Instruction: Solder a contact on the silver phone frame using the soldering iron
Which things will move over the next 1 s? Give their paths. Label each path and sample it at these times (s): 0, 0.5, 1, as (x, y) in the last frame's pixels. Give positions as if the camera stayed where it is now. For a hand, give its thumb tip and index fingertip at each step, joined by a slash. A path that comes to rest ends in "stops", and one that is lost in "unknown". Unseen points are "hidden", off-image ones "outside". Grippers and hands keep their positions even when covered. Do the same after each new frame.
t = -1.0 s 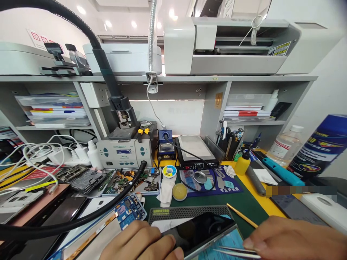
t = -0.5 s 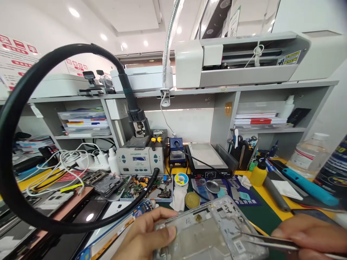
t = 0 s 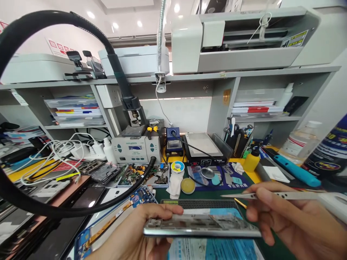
metal tweezers: (277, 196) (253, 200) (287, 208)
left hand: (170, 209)/(180, 207) (172, 213)/(183, 210) (174, 220)/(183, 206)
right hand: (255, 192)/(246, 192) (244, 191)/(243, 195) (256, 201)/(253, 195)

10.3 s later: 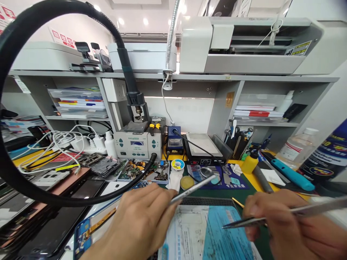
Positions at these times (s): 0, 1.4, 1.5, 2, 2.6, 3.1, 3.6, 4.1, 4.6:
silver phone frame: (182, 195) (200, 231) (201, 231) (200, 235) (203, 234) (206, 233) (199, 230) stops
metal tweezers: (287, 213) (232, 192) (232, 192) (225, 197) (240, 189) (253, 191) (268, 214) (291, 251) hidden
left hand: (174, 202)/(180, 199) (187, 246)/(195, 202) (188, 257)/(196, 202) outside/(194, 205) outside/(191, 206) outside/(195, 208) (153, 181)/(156, 176) (145, 173)/(148, 173) (189, 170)/(186, 163)
right hand: (252, 201)/(246, 221) (214, 187)/(219, 208) (213, 187)/(217, 209) (207, 193)/(210, 212) (219, 185)/(219, 199) (240, 189)/(232, 189) (266, 208)/(244, 199) (239, 192)/(231, 186) (237, 162)/(227, 169)

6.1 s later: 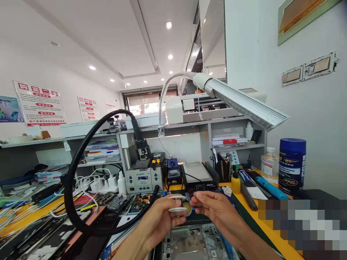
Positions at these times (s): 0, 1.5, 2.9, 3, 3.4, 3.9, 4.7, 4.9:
white solder wire spool: (177, 204) (148, 187) (171, 207) (170, 206) (171, 207) (172, 207) (174, 208) (175, 209)
black soldering iron: (184, 177) (175, 162) (228, 210) stops
left hand: (183, 203)/(182, 198) (150, 187)/(150, 181) (177, 206)/(174, 201) (177, 204)/(173, 200) (175, 206)/(173, 201) (176, 205)/(173, 201) (177, 205)/(175, 202) (178, 207)/(175, 204)
right hand: (196, 192)/(192, 196) (169, 159)/(171, 158) (213, 194)/(216, 202) (213, 197)/(216, 203) (213, 197)/(215, 206) (212, 197)/(216, 208) stops

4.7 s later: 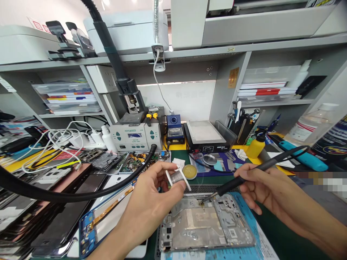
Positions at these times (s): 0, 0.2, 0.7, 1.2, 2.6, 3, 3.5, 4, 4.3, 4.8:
white solder wire spool: (178, 178) (179, 178) (181, 179) (181, 180) (183, 181) stops
black soldering iron: (247, 176) (247, 176) (248, 177) (248, 177) (248, 178) (249, 178) (250, 178) (252, 180) (253, 181) (259, 188)
left hand: (186, 179)/(180, 172) (187, 180)/(180, 173) (188, 180)/(181, 173) (188, 181)/(181, 172) (191, 186)/(185, 176) stops
right hand: (237, 168)/(241, 182) (237, 168)/(240, 182) (238, 169)/(241, 183) (237, 169)/(240, 182) (238, 169)/(240, 181) (238, 170)/(240, 181) (239, 171)/(240, 181) (240, 172)/(239, 181) (243, 175)/(239, 183) (246, 184)/(240, 189)

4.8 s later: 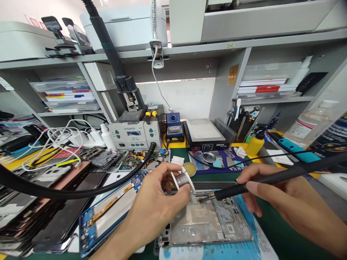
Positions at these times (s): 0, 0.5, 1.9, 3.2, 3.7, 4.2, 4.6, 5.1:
white solder wire spool: (183, 180) (182, 180) (185, 182) (185, 181) (182, 179) (177, 177) (170, 172) (160, 166)
black soldering iron: (257, 184) (260, 189) (260, 189) (262, 188) (259, 176) (253, 172) (248, 169) (242, 167)
left hand: (190, 183)/(184, 175) (189, 183)/(185, 176) (192, 188)/(186, 176) (191, 185)/(187, 176) (189, 181)/(183, 170) (185, 174)/(179, 165) (177, 167)/(171, 159) (169, 161)/(163, 154)
right hand: (244, 181)/(239, 185) (245, 184)/(242, 190) (245, 184)/(241, 189) (246, 181)/(243, 184) (246, 169)/(246, 177) (244, 160)/(247, 174) (240, 157)/(249, 179) (241, 157)/(241, 170)

